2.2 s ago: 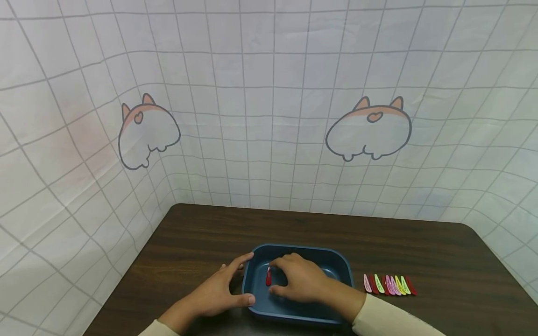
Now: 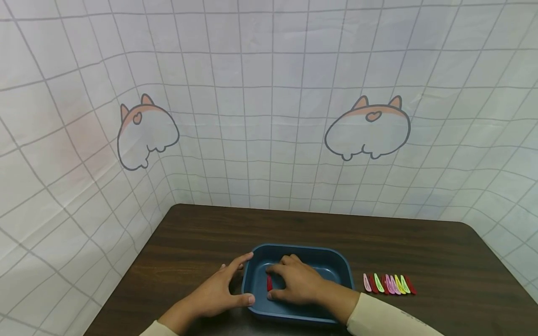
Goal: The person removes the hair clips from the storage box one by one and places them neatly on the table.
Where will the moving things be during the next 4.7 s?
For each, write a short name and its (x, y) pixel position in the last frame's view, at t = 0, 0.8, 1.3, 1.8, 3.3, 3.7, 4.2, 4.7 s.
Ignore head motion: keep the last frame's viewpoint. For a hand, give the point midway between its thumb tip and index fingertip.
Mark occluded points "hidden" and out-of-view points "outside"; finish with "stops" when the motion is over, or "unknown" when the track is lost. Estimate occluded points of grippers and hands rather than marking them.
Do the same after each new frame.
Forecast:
red hair clip: (269, 282) (269, 282) (272, 279) (276, 276) (311, 267) (320, 267) (331, 265) (345, 265)
right hand: (265, 279) (266, 279) (269, 276) (273, 273) (307, 264) (315, 263) (326, 261) (339, 260)

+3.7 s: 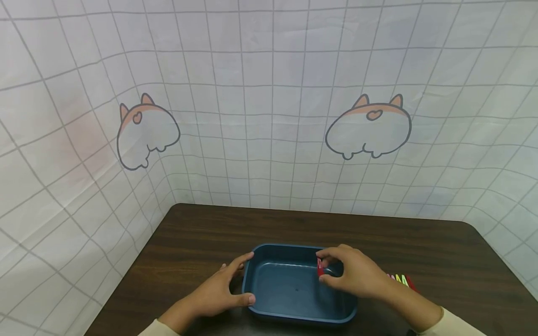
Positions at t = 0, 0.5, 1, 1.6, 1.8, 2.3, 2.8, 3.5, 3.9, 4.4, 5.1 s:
red hair clip: (320, 267) (332, 265) (346, 265) (367, 261) (373, 262) (386, 265) (396, 266) (407, 272) (412, 277) (416, 282) (415, 283)
right hand: (315, 263) (327, 262) (340, 261) (360, 257) (367, 258) (379, 262) (389, 261) (398, 267) (403, 273) (406, 277) (405, 280)

